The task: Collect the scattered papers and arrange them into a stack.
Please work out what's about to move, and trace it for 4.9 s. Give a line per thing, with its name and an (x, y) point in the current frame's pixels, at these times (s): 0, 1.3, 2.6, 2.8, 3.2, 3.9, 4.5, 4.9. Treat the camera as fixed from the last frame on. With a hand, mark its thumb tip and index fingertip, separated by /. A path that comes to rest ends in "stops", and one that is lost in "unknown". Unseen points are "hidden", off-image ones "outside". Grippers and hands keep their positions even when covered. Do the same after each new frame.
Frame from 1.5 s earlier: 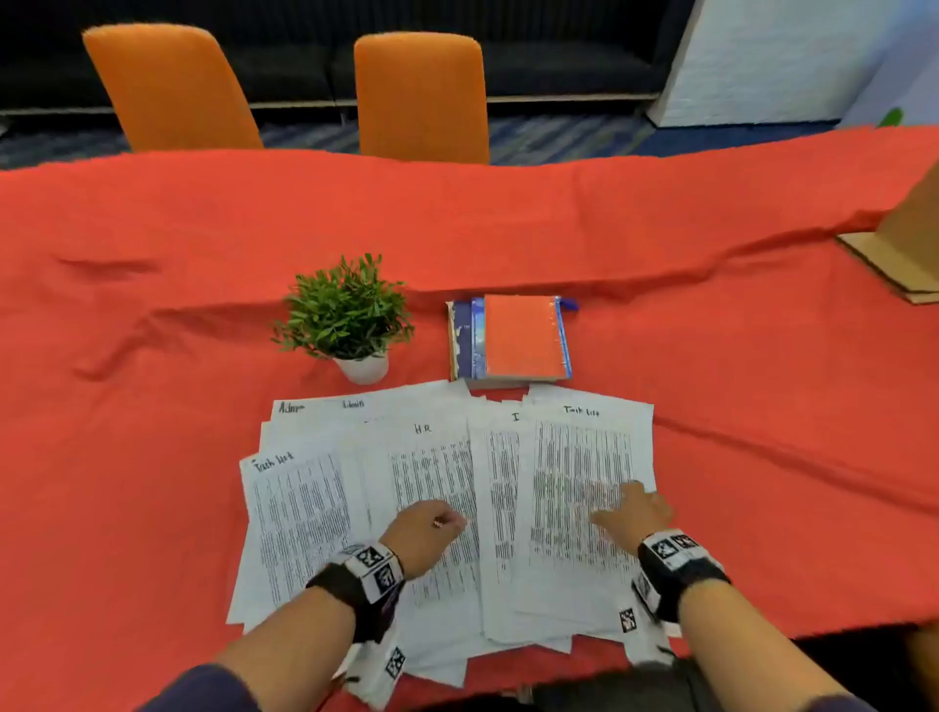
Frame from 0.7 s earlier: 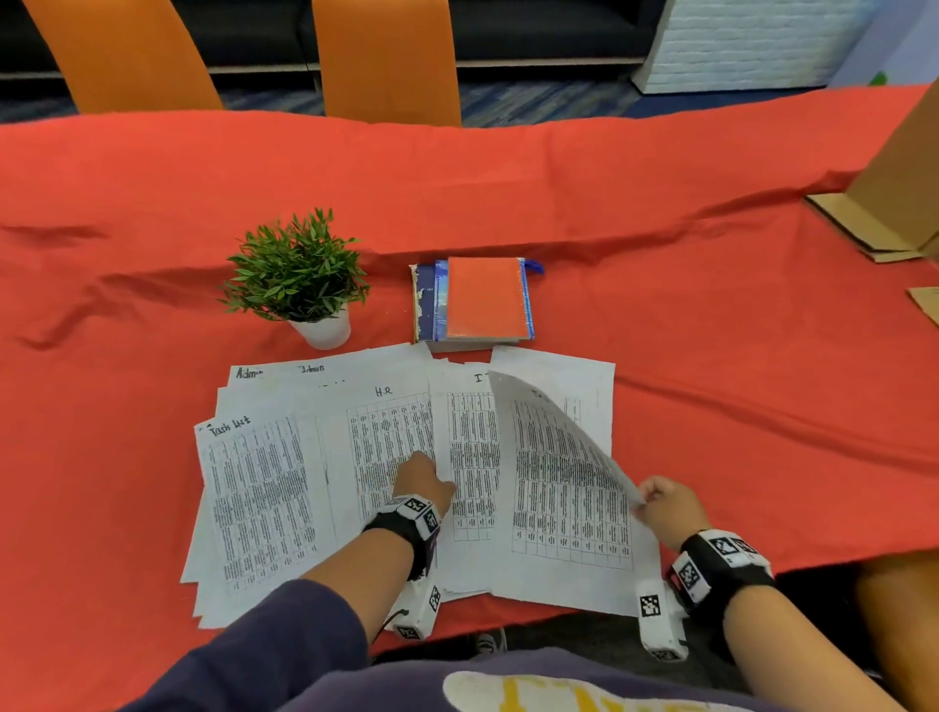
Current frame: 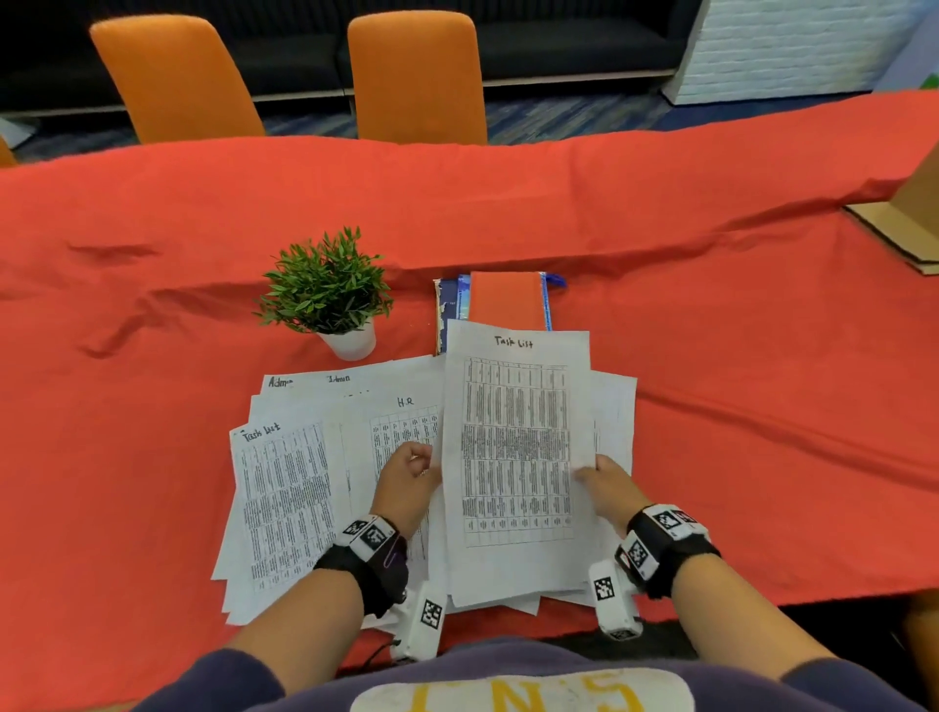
printed sheets headed Task List: (516, 458) (386, 465) (417, 457) hidden hidden hidden hidden hidden
printed sheet headed Task list: hidden (521, 470) (422, 465) (406, 464) (358, 467) (361, 473) (359, 472) (379, 457)
printed sheets headed ADMIN in orange: hidden hidden (540, 427) (540, 427) (540, 427) (526, 495) (541, 483) (602, 422)
left hand: (442, 466)/(438, 457) (334, 473)/(312, 468) (341, 426)/(359, 446) (358, 466)/(350, 452) (301, 470)/(302, 456) (304, 472)/(304, 458) (304, 470)/(304, 456) (325, 451)/(325, 438)
right hand: (573, 469)/(574, 471) (580, 470)/(583, 451) (474, 445)/(493, 435) (466, 449)/(488, 427) (557, 491)/(583, 449) (578, 484)/(601, 478) (611, 477)/(614, 447) (685, 417)/(665, 395)

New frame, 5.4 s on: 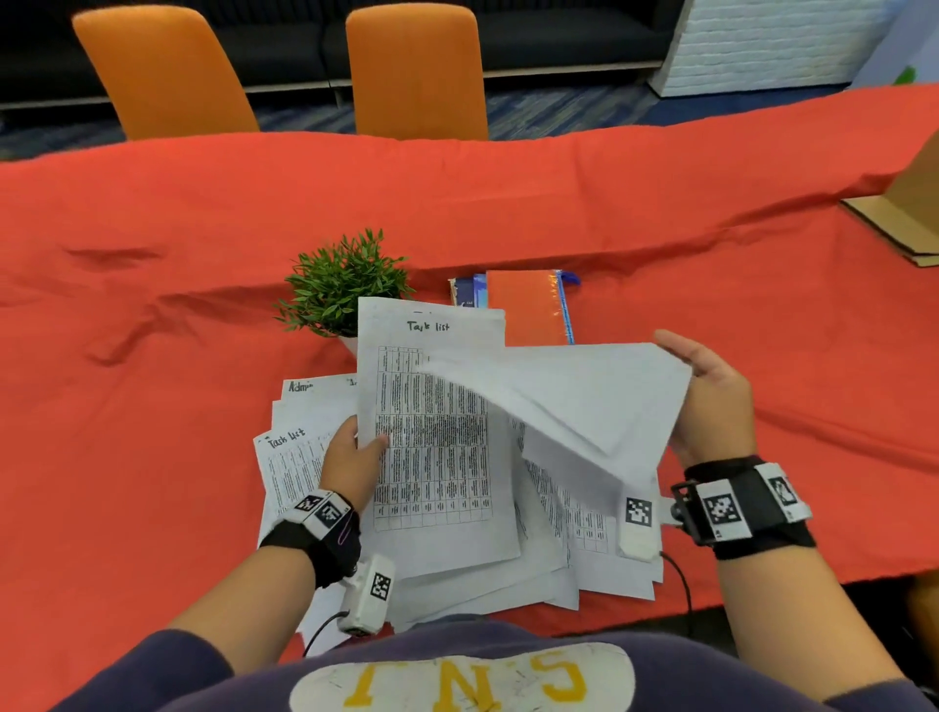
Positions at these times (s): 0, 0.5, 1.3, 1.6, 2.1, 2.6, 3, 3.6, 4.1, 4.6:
printed sheets headed ADMIN in orange: (575, 411) (608, 318) (473, 450) (440, 466) (388, 472) (399, 471) (402, 475) (415, 470) (399, 428) hidden
paper stack headed Task List: (572, 521) (572, 521) hidden hidden (561, 465) (576, 468) (582, 473) (637, 379) (515, 415) (473, 438)
left hand: (382, 434)/(382, 415) (375, 432)/(375, 412) (397, 415)/(393, 422) (389, 457)/(385, 446) (335, 472)/(327, 459) (346, 468)/(335, 455) (351, 467)/(341, 454) (363, 461)/(353, 445) (400, 440)/(397, 424) (417, 427)/(413, 418)
right hand: (648, 370)/(653, 339) (659, 356)/(647, 352) (534, 444)/(537, 414) (502, 447)/(515, 415) (574, 484)/(577, 466) (610, 466)/(608, 468) (619, 480)/(617, 469) (702, 390)/(728, 344) (579, 418)/(575, 406) (529, 422)/(537, 404)

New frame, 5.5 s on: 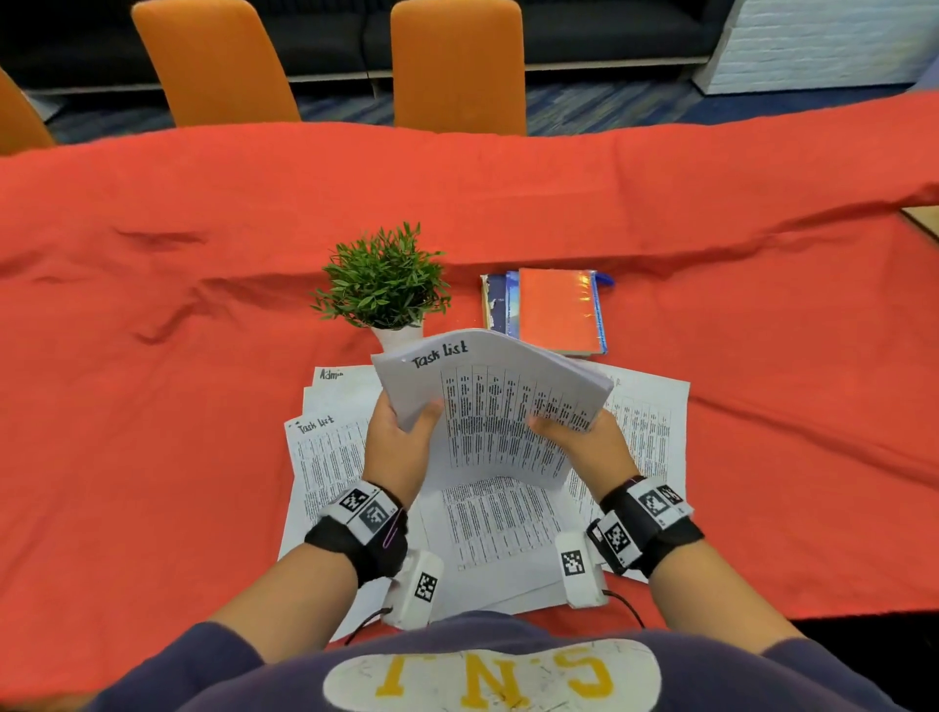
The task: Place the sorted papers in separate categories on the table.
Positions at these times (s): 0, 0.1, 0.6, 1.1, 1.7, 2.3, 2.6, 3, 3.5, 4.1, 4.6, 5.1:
paper stack headed Task List: (496, 411) (496, 410) (470, 332) (488, 413) (480, 446) (488, 438) (498, 414) (483, 418) (484, 439) (484, 434) (476, 417) (284, 437)
left hand: (435, 399)/(427, 381) (432, 397)/(430, 383) (403, 370)/(396, 353) (378, 433)/(375, 407) (386, 443)/(371, 433) (434, 394)/(424, 408) (405, 386)/(398, 386) (396, 369)/(392, 350) (394, 406)/(384, 375) (400, 425)/(398, 402) (409, 462)/(405, 437) (231, 463)/(232, 445)
right hand: (530, 421)/(538, 394) (527, 438)/(532, 415) (559, 417)/(559, 398) (570, 421)/(576, 400) (557, 453)/(563, 429) (496, 408)/(506, 338) (541, 374)/(534, 377) (531, 395)/(532, 373) (515, 427)/(516, 407) (516, 435)/(514, 412) (503, 450)/(522, 427) (321, 460)/(327, 448)

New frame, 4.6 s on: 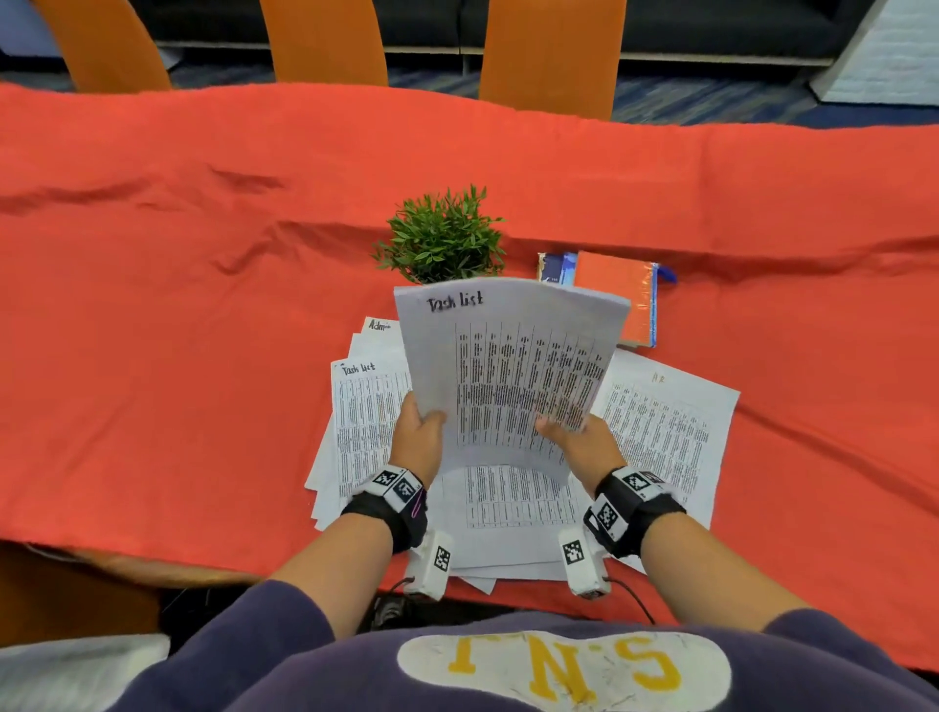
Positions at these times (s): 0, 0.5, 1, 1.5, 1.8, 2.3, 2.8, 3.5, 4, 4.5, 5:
paper stack headed Task List: (509, 377) (328, 365) (218, 423) (223, 415) stops
Task list sheet with red dot: (367, 426) (367, 426) (367, 426) (351, 400) (321, 381) (304, 345) (402, 403) (466, 406) (502, 422) (420, 444) (397, 416)
printed sheets headed H.R: hidden (479, 445) (479, 445) (479, 445) (479, 445) (479, 445) (532, 448) (579, 434) hidden hidden hidden
left hand: (439, 410)/(439, 387) (280, 383)/(283, 368) (162, 441)/(170, 432) (175, 427)/(168, 419) (300, 382)/(300, 395) (312, 323)/(325, 325) (359, 360)/(335, 360) (433, 370)/(416, 371) (460, 387)/(438, 381) (387, 403)/(356, 402) (358, 400)/(347, 397)
right hand: (530, 412)/(553, 399) (358, 392)/(365, 383) (283, 449)/(286, 442) (342, 441)/(362, 429) (334, 410)/(336, 418) (470, 417)/(486, 408) (568, 457)/(585, 444) (599, 418)/(600, 403) (584, 415)/(589, 400) (550, 470)/(585, 446) (614, 445)/(602, 442)

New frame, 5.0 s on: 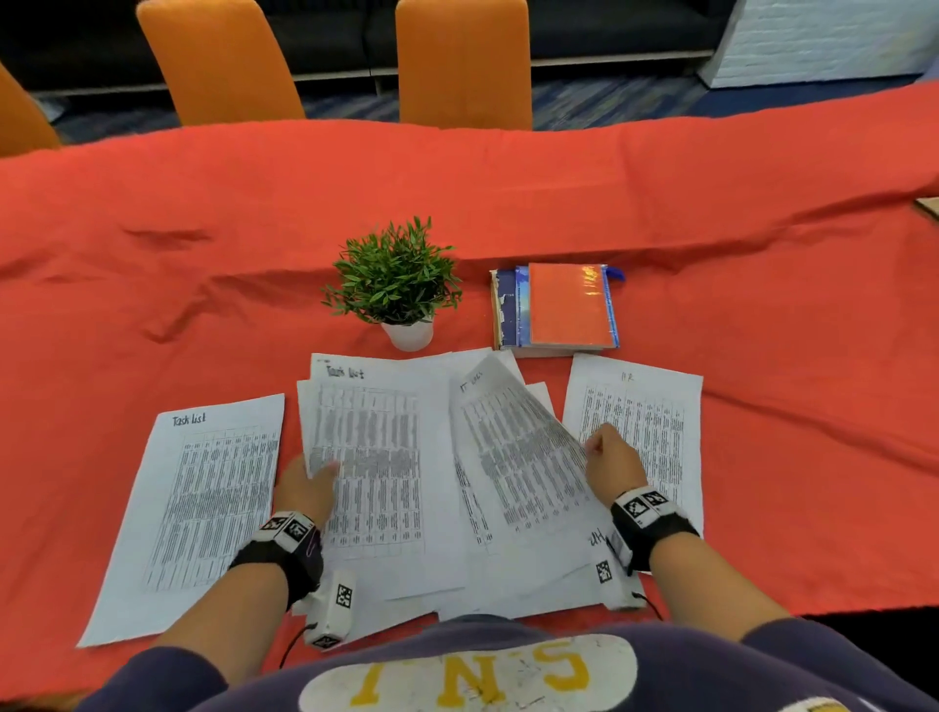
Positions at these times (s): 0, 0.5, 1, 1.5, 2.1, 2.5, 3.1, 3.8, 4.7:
Task list sheet with red dot: (381, 473) (337, 450) (329, 435) (364, 429) (399, 379) hidden hidden hidden hidden
printed sheets headed IT Logs: (528, 470) (484, 480) (481, 476) (544, 414) (514, 411) (464, 429) (367, 460) (357, 467) (356, 465)
printed sheets headed Admin: hidden hidden hidden (472, 534) (472, 534) (472, 534) (472, 534) (469, 500) (444, 487)
left hand: (334, 460)/(321, 457) (287, 443)/(275, 439) (269, 425)/(270, 416) (314, 417)/(316, 405) (408, 399)/(410, 384) (414, 407)/(414, 399) (312, 453)/(298, 443) (298, 461)/(288, 445) (297, 455)/(288, 442)
right hand: (602, 454)/(590, 453) (536, 464)/(537, 464) (532, 467)/(532, 453) (609, 411)/(605, 419) (575, 416)/(573, 400) (524, 431)/(538, 409) (546, 487)/(569, 454) (547, 462)/(542, 458) (553, 447)/(542, 434)

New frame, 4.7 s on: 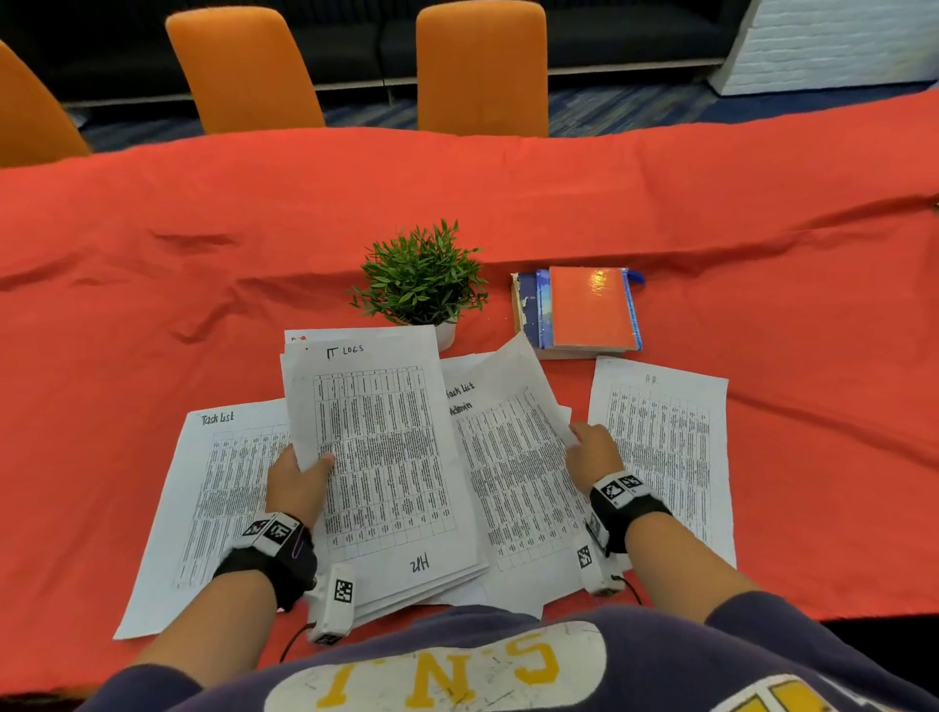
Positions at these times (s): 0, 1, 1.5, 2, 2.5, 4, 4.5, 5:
printed sheets headed Admin: (514, 470) (637, 441) (643, 435) (655, 434) (660, 437) hidden hidden hidden
paper stack headed Admin: hidden hidden (439, 422) (439, 422) (466, 451) (555, 418) (548, 390) (541, 396)
left hand: (330, 452)/(320, 439) (479, 403)/(482, 398) (494, 421)/(490, 407) (478, 489)/(422, 466) (443, 480)/(447, 454) (487, 418)/(471, 398) (469, 392)/(458, 364) (478, 379)/(459, 349)
right hand: (579, 447)/(567, 434) (606, 407)/(605, 423) (600, 436)/(600, 425) (666, 453)/(666, 434) (661, 450)/(660, 434) (612, 388)/(603, 387) (586, 394)/(588, 368) (570, 390)/(574, 367)

